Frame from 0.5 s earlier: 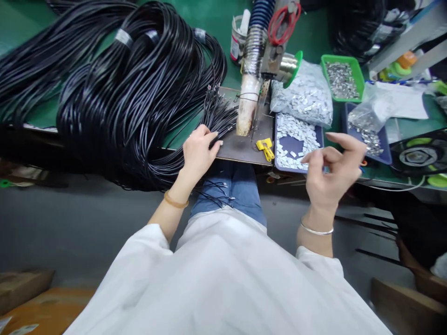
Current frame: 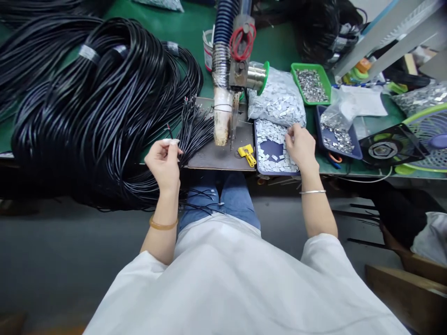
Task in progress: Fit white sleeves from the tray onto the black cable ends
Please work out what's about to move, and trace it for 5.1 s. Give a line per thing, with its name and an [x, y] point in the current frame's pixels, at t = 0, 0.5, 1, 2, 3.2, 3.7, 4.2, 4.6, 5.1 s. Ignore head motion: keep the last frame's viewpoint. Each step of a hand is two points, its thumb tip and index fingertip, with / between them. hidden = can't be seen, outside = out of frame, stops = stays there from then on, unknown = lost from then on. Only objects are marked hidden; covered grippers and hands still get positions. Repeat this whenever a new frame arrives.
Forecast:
black cable: [171, 137] [233, 213] [217, 164] [227, 167] [223, 157] [223, 155] [222, 155] [222, 157] [222, 161]
white sleeve: hidden hidden [275, 157] [234, 162] [235, 156] [236, 150] [236, 151] [236, 152] [237, 157]
left hand: [177, 141]/[178, 144] [235, 212]/[232, 211] [224, 165]/[225, 163] [235, 166]/[230, 175] [233, 156]/[231, 161] [230, 152]/[232, 156] [229, 153]/[231, 156] [230, 154]/[232, 157] [231, 158]/[232, 162]
right hand: [287, 136]/[286, 135] [287, 145]/[289, 147] [277, 157]/[276, 159] [235, 167]/[232, 167] [236, 164]/[234, 164] [237, 158]/[235, 158] [236, 158]/[234, 158] [235, 156]/[234, 157] [266, 152]/[264, 150]

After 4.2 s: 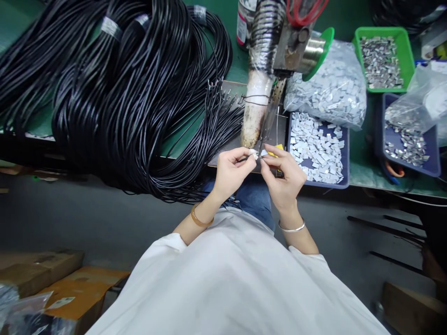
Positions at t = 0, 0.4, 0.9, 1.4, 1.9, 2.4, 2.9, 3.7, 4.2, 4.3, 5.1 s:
black cable: [246, 157] [246, 159] [246, 163] [247, 161] [247, 165] [219, 201] hidden hidden hidden hidden hidden
white sleeve: [263, 154] [263, 155] [263, 160] [263, 156] [263, 162] [233, 205] hidden hidden hidden hidden hidden
black cable: hidden hidden hidden hidden hidden hidden [197, 154] [243, 199] [250, 171] stops
white sleeve: hidden hidden hidden hidden hidden hidden hidden [332, 159] [269, 168] [261, 167] [257, 169]
left hand: [256, 157]/[258, 160] [257, 159]/[259, 162] [257, 164]/[258, 167] [258, 160]/[259, 164] [258, 165]/[260, 169] [221, 153]/[201, 126] [202, 159]/[196, 139] [244, 200]/[241, 202] [261, 174]/[251, 174] [261, 172]/[253, 174] [264, 178]/[256, 180]
right hand: [263, 163]/[262, 164] [263, 162]/[262, 163] [307, 165]/[304, 161] [265, 164]/[265, 164] [270, 167]/[271, 169] [313, 158]/[316, 161] [307, 162]/[306, 164] [330, 157]/[331, 163] [275, 171]/[272, 173] [266, 171]/[264, 172] [260, 174]/[259, 173]

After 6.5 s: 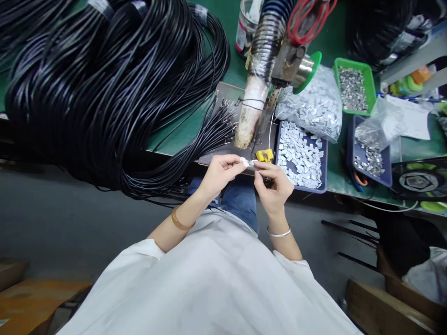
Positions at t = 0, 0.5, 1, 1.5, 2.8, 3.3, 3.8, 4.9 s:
black cable: hidden hidden hidden hidden [197, 141] [248, 178] [244, 171] [239, 163]
white sleeve: hidden hidden hidden hidden hidden [277, 165] [251, 167] [253, 166]
left hand: [253, 165]/[249, 166] [251, 161]/[251, 161] [249, 161]/[250, 162] [248, 164]/[252, 163] [200, 142]/[201, 141] [257, 182]/[256, 183] [258, 176]/[247, 183] [254, 166]/[248, 167]
right hand: [257, 174]/[256, 174] [257, 168]/[256, 169] [256, 166]/[255, 166] [255, 165]/[255, 165] [283, 161]/[286, 163] [284, 163]/[289, 168] [254, 172]/[251, 172] [257, 174]/[257, 172]

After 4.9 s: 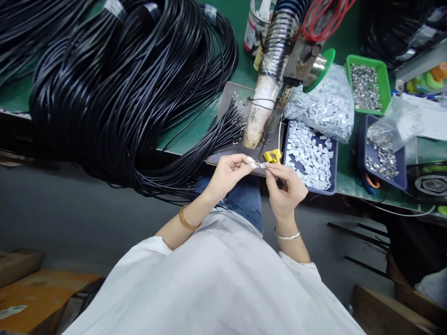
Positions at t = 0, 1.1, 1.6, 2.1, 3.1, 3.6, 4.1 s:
black cable: [247, 163] [247, 156] [246, 159] [246, 161] [246, 162] [248, 189] hidden
white sleeve: [262, 166] [264, 155] [263, 157] [263, 159] [262, 159] [266, 190] hidden
left hand: [263, 166]/[256, 167] [258, 157]/[258, 162] [258, 160]/[260, 162] [258, 163]/[258, 165] [255, 163]/[258, 165] [254, 189]/[257, 188] [215, 139]/[219, 131]
right hand: [266, 173]/[266, 172] [263, 165]/[262, 165] [262, 165]/[261, 164] [292, 167]/[297, 160] [262, 164]/[264, 169] [287, 167]/[290, 166] [292, 166]/[293, 168]

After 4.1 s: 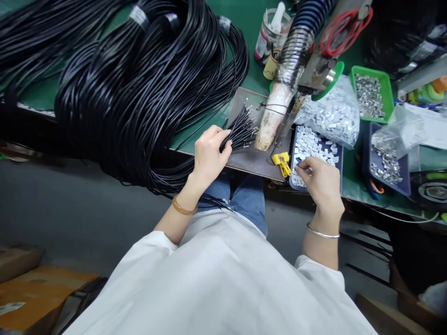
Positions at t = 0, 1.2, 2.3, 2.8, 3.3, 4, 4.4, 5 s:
black cable: [228, 138] [261, 168] [264, 174] [259, 170] [259, 168] [261, 162] stops
white sleeve: hidden [306, 163] [270, 169] [282, 163] [275, 165] [271, 162] [271, 162] [274, 159]
left hand: [227, 141]/[231, 134] [272, 172]/[267, 170] [277, 178]/[265, 184] [272, 174]/[267, 174] [273, 172]/[266, 174] [275, 163]/[267, 167] stops
right hand: [300, 169]/[300, 172] [318, 161]/[320, 169] [274, 175]/[270, 175] [290, 173]/[285, 170] [277, 173]/[278, 172] [272, 173]/[272, 175] [272, 171]/[272, 175] [274, 169]/[274, 170]

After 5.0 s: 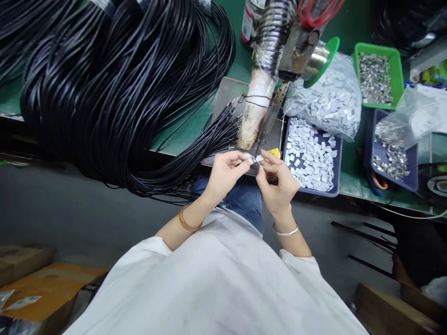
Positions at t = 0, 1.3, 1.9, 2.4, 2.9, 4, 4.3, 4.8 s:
black cable: hidden hidden hidden hidden hidden [215, 128] [207, 120] [183, 118]
left hand: [260, 161]/[252, 165] [254, 163]/[254, 163] [255, 164]/[252, 164] [256, 165]/[252, 166] [253, 161]/[253, 163] [220, 128]/[218, 125] [205, 124]/[206, 119] [187, 129]/[186, 123]
right hand: [260, 169]/[260, 171] [259, 167]/[258, 168] [316, 182]/[308, 182] [274, 176]/[273, 174] [260, 166]/[260, 169] [297, 167]/[298, 172] [299, 160]/[298, 165] [322, 163]/[322, 170]

